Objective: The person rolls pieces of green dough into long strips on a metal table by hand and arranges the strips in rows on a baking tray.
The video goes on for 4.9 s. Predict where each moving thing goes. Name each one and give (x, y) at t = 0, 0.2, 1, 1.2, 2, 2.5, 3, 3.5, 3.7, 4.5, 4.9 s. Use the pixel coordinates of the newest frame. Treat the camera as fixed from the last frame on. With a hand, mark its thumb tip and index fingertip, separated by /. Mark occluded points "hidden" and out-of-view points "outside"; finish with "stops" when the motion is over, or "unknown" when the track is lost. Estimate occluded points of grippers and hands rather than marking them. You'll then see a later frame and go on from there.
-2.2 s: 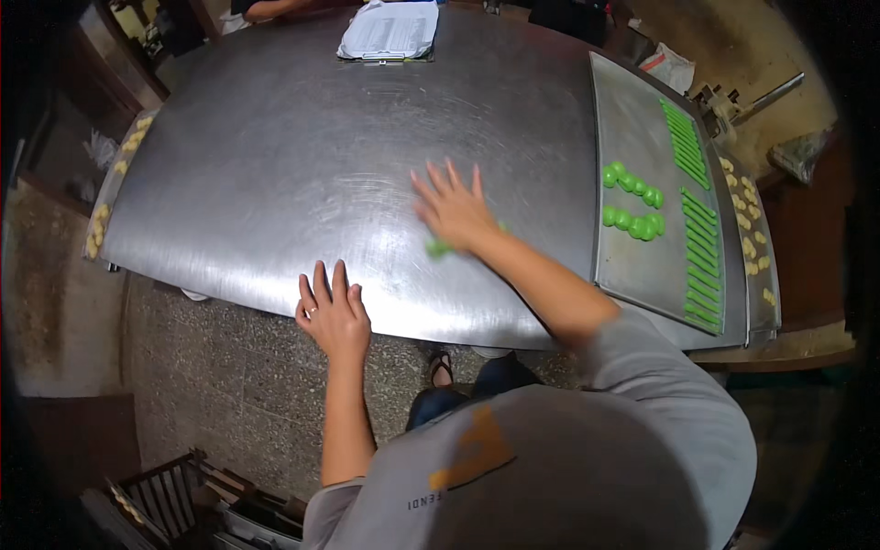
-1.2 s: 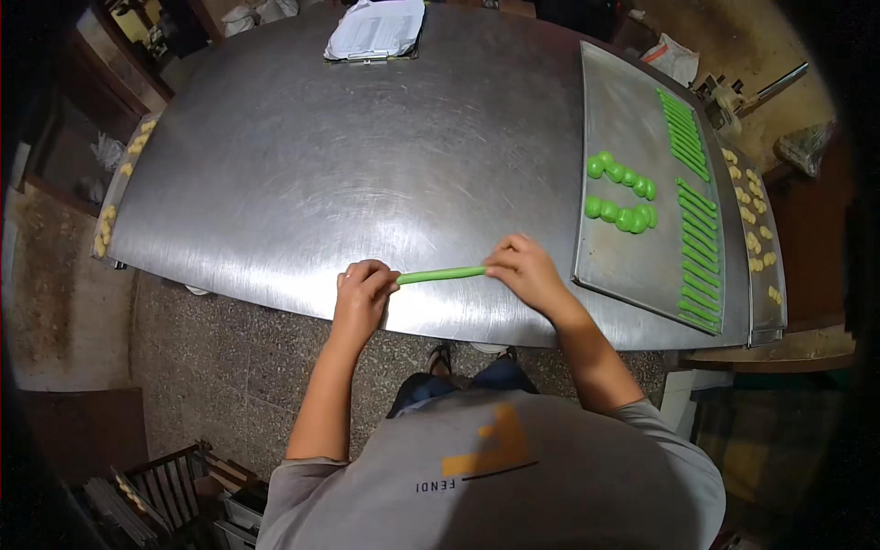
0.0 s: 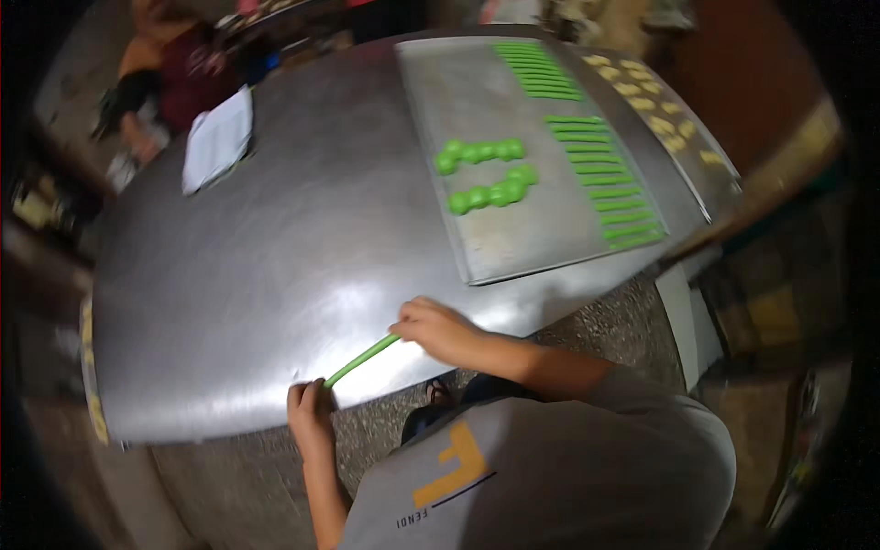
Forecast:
green dough strip: (360, 359) (382, 337) (575, 112) stops
left hand: (322, 394)/(319, 383) (324, 365)/(324, 351) (537, 114)/(536, 110) (533, 118)/(532, 115) (531, 116)/(532, 112) (529, 102)/(529, 96) (533, 101)/(532, 97) (528, 111)/(528, 107) (536, 102)/(540, 95) (525, 106)/(526, 103) (556, 131)/(557, 126)
right hand: (409, 339)/(397, 331) (436, 318)/(434, 315) (591, 117)/(589, 114) (589, 117)/(587, 116) (592, 116)/(591, 120) (581, 103)/(580, 103) (585, 101)/(584, 101) (583, 112)/(582, 112) (579, 104)/(574, 101) (587, 106)/(585, 109) (604, 129)/(601, 133)

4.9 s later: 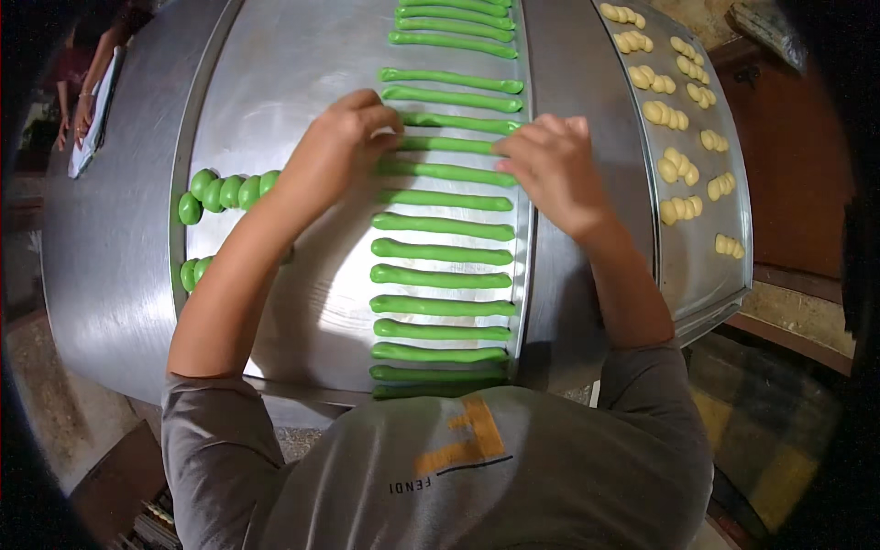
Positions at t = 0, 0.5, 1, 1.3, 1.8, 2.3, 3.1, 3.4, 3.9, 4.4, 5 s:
left hand: (387, 135)/(396, 124) (380, 178)/(389, 162) (379, 162)/(386, 147) (382, 167)/(389, 150) (232, 347)/(233, 336) (255, 381)/(255, 370) (254, 377)/(252, 365) (253, 381)/(251, 368) (253, 388)/(252, 372) (261, 389)/(258, 373) (262, 392)/(260, 376)
right hand: (510, 148)/(502, 151) (509, 193)/(501, 191) (520, 189)/(515, 189) (518, 181)/(514, 179) (453, 388)/(459, 372) (440, 354)/(459, 331) (440, 206)/(462, 177) (436, 167)/(468, 161) (441, 87)/(466, 83) (437, 58)/(465, 63) (474, 8)/(472, 5)

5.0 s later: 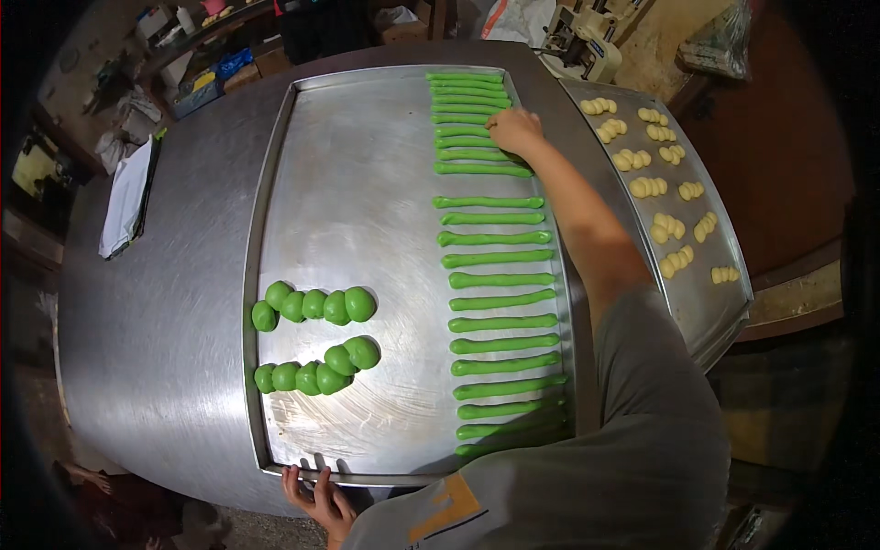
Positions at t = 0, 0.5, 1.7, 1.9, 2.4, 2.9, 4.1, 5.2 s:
large metal baking tray: (413, 264) (413, 264) (418, 271) (416, 292) (410, 306) (447, 314) (590, 320) (571, 317)
left hand: (328, 488)/(326, 474) (327, 489)/(324, 474) (318, 446)/(321, 446) (283, 441)/(284, 436) (335, 469)/(314, 462) (314, 446)/(307, 436) (480, 341)/(473, 336) (481, 378)/(463, 357)
right hand: (489, 130)/(484, 126) (490, 102)/(483, 91) (543, 344)/(550, 339) (507, 377)/(514, 378) (573, 267)/(564, 255) (578, 283)/(584, 272) (593, 447)/(596, 428) (575, 415)/(561, 398)

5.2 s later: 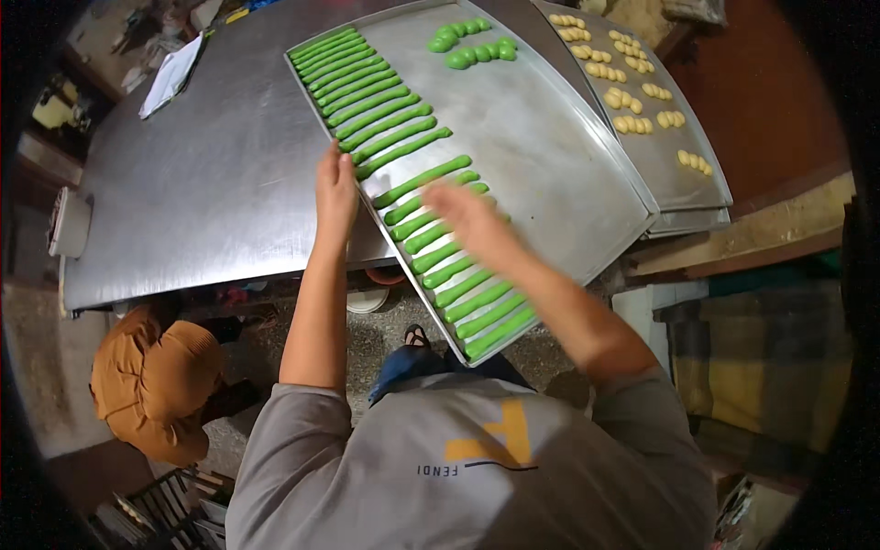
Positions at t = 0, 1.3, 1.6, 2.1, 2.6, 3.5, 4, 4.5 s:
green dough strip: (422, 179) (413, 162) stops
left hand: (344, 157)/(337, 142) (367, 192)/(372, 187) (364, 198)/(370, 187) (359, 199)/(364, 192) (384, 225)/(390, 213) (373, 214)/(379, 203) (361, 201)/(364, 186) (367, 207)/(372, 203)
right hand: (430, 210)/(428, 203) (442, 156)/(439, 152) (446, 160)/(441, 154) (451, 151)/(446, 144) (450, 198)/(440, 189) (451, 181)/(443, 177) (445, 155)/(440, 150) (450, 177)/(442, 168)

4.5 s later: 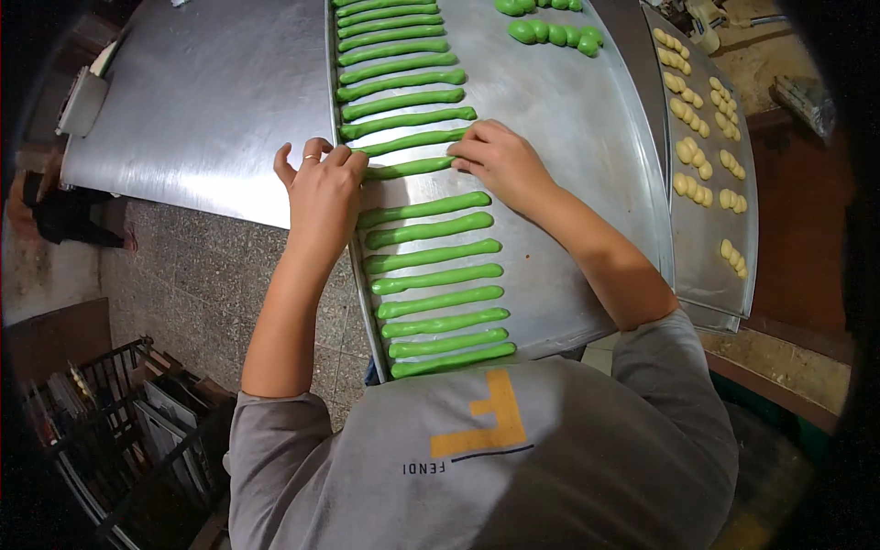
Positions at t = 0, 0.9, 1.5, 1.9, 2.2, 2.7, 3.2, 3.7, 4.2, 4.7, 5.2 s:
green dough strip: (425, 208) (425, 208) (425, 208) (425, 208) (425, 208) (425, 208) (425, 208) (425, 208) (416, 206) (419, 184) (422, 184)
left hand: (346, 171)/(353, 168) (343, 176)/(353, 172) (343, 147)/(353, 147) (341, 157)/(352, 150) (351, 179)/(359, 174) (349, 179)/(351, 162) (295, 240)/(293, 228) (351, 230)/(349, 210) (364, 206)/(366, 202) (359, 194)/(366, 192) (350, 199)/(359, 189)
right hand: (458, 165)/(453, 151) (475, 143)/(472, 132) (465, 135)/(462, 127) (468, 132)/(468, 125) (484, 148)/(481, 139) (505, 85)/(502, 68) (477, 31)/(490, 18) (480, 116)/(478, 95) (460, 195)/(456, 184) (470, 173)/(468, 164) (480, 180)/(477, 168)

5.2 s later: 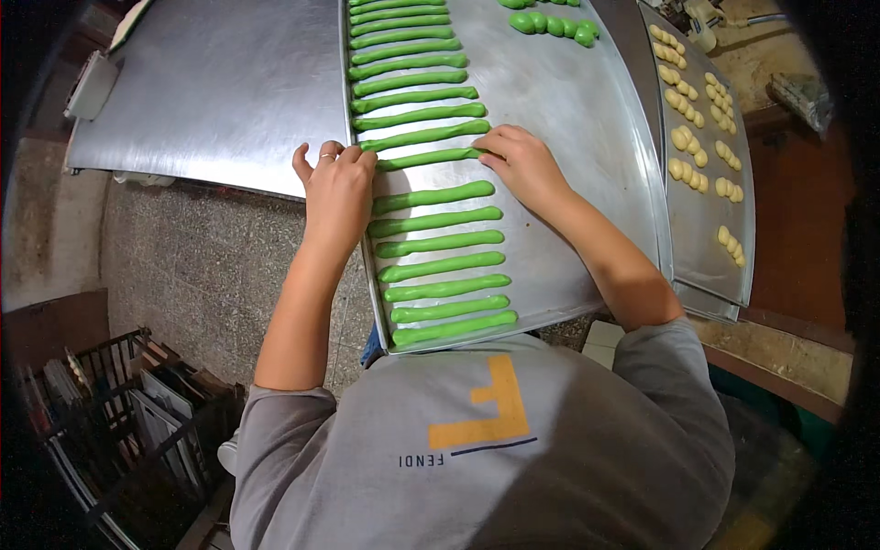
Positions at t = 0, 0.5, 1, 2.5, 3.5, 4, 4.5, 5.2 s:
green dough strip: (436, 220) (436, 220) (436, 220) (436, 220) (433, 220) (431, 202) stops
left hand: (359, 172)/(367, 163) (355, 137)/(364, 136) (352, 146)/(361, 143) (365, 189)/(376, 184) (379, 232)/(381, 218) (369, 218)/(379, 205) (368, 220)/(378, 204) (383, 253)/(383, 240)
right hand: (483, 156)/(481, 145) (473, 133)/(470, 120) (478, 131)/(477, 123) (480, 177)/(477, 166) (477, 223)/(473, 207) (483, 197)/(479, 185) (494, 201)/(491, 189) (479, 246)/(472, 229)

